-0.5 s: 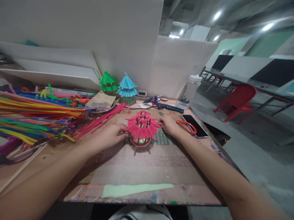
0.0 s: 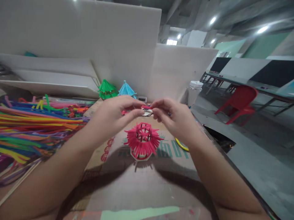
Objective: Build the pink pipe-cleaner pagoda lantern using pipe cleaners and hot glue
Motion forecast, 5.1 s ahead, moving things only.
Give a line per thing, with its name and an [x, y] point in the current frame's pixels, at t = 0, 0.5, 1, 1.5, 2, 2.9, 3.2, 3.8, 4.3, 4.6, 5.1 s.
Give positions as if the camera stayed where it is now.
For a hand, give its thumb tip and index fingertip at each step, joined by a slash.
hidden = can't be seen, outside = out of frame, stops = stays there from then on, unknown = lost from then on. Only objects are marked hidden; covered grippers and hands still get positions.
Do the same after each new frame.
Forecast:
short pink pipe-cleaner piece: [146, 108] [145, 113] [145, 112] [147, 110] [147, 109] [142, 121] [143, 120] [145, 124] [145, 123] [146, 123] [150, 120]
left hand: [142, 110]/[142, 109] [142, 111]/[141, 119] [138, 108]/[139, 117] [138, 117]/[141, 117] [143, 128]/[144, 130] [136, 117]/[137, 120] [137, 120]/[137, 123] [137, 121]/[136, 123] [139, 117]/[137, 121] [140, 121]/[141, 122] [142, 119]/[142, 120]
right hand: [156, 109]/[153, 109] [151, 116]/[146, 114] [155, 113]/[155, 113] [158, 112]/[154, 113] [157, 113]/[155, 113] [151, 121]/[151, 125] [152, 120]/[152, 123] [154, 130]/[153, 131] [154, 130]/[153, 134] [154, 129]/[153, 131] [158, 122]/[156, 124]

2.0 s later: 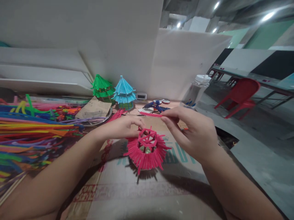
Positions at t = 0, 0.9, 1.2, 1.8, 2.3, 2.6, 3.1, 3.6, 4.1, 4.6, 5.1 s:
short pink pipe-cleaner piece: [151, 114] [145, 127] [146, 126] [148, 129] [148, 129] [149, 129] [154, 127] [155, 132] [156, 132] [157, 130] [155, 127]
left hand: [145, 133]/[146, 136] [137, 122]/[138, 125] [138, 126]/[139, 129] [138, 127]/[137, 128] [140, 122]/[138, 126] [141, 128]/[143, 128] [144, 125]/[144, 126] [153, 133]/[149, 136] [152, 134]/[149, 136] [148, 133]/[146, 135] [141, 127]/[140, 131]
right hand: [164, 119]/[161, 119] [155, 127]/[156, 132] [156, 126]/[157, 130] [159, 137]/[157, 138] [159, 138]/[158, 141] [159, 137]/[158, 139] [164, 129]/[163, 132] [160, 137]/[156, 133] [161, 136]/[161, 137] [167, 130]/[165, 133] [173, 130]/[171, 132]

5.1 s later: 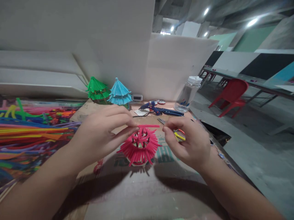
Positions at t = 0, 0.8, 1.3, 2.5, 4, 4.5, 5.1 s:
short pink pipe-cleaner piece: [148, 126] [144, 129] [142, 128] [143, 128] stops
left hand: [136, 127]/[134, 131] [136, 128]/[133, 130] [135, 123]/[136, 124] [137, 126]/[131, 131] [138, 128]/[132, 132] [138, 128]/[132, 131] [139, 130]/[138, 132]
right hand: [166, 128]/[163, 130] [153, 134]/[152, 133] [150, 135]/[150, 135] [153, 137]/[152, 138] [153, 137]/[151, 137] [153, 137]/[154, 141] [154, 134]/[154, 136]

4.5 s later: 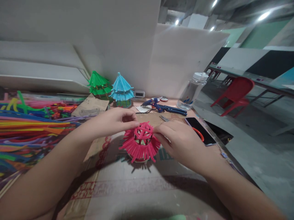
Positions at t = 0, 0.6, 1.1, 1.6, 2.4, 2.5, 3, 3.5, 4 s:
pink pipe-cleaner pagoda lantern: [142, 143] [142, 143] [142, 143] [142, 143] [133, 139] [132, 138] [126, 135] stops
short pink pipe-cleaner piece: [147, 126] [147, 127] [137, 108] [122, 120] hidden hidden hidden hidden hidden
blue hot glue gun: [153, 102] [153, 102] [153, 102] [153, 102] [162, 91] [163, 92] [158, 103] [150, 121] [150, 122]
left hand: [141, 124]/[135, 127] [142, 126]/[141, 129] [131, 111]/[129, 115] [123, 123]/[121, 129] unknown
right hand: [157, 135]/[158, 139] [158, 132]/[158, 133] [166, 116]/[164, 115] [157, 108]/[158, 104] [157, 100]/[156, 102] [157, 104]/[155, 102] unknown

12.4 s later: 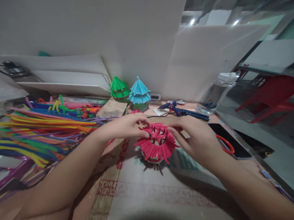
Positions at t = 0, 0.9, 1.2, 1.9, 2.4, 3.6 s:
pink pipe-cleaner pagoda lantern: [157, 143] [157, 144] [156, 144] [156, 144] [157, 144] [161, 149]
short pink pipe-cleaner piece: [158, 126] [160, 135] [160, 135] [159, 136] [159, 136] [162, 137]
left hand: [150, 136]/[151, 128] [153, 140]/[149, 134] [152, 140]/[149, 133] [149, 131]/[149, 132] [149, 133]/[150, 134] [157, 138]/[156, 138]
right hand: [169, 129]/[169, 130] [169, 130]/[169, 132] [169, 130]/[169, 132] [168, 131]/[169, 134] [169, 130]/[168, 131] [171, 137]/[164, 138]

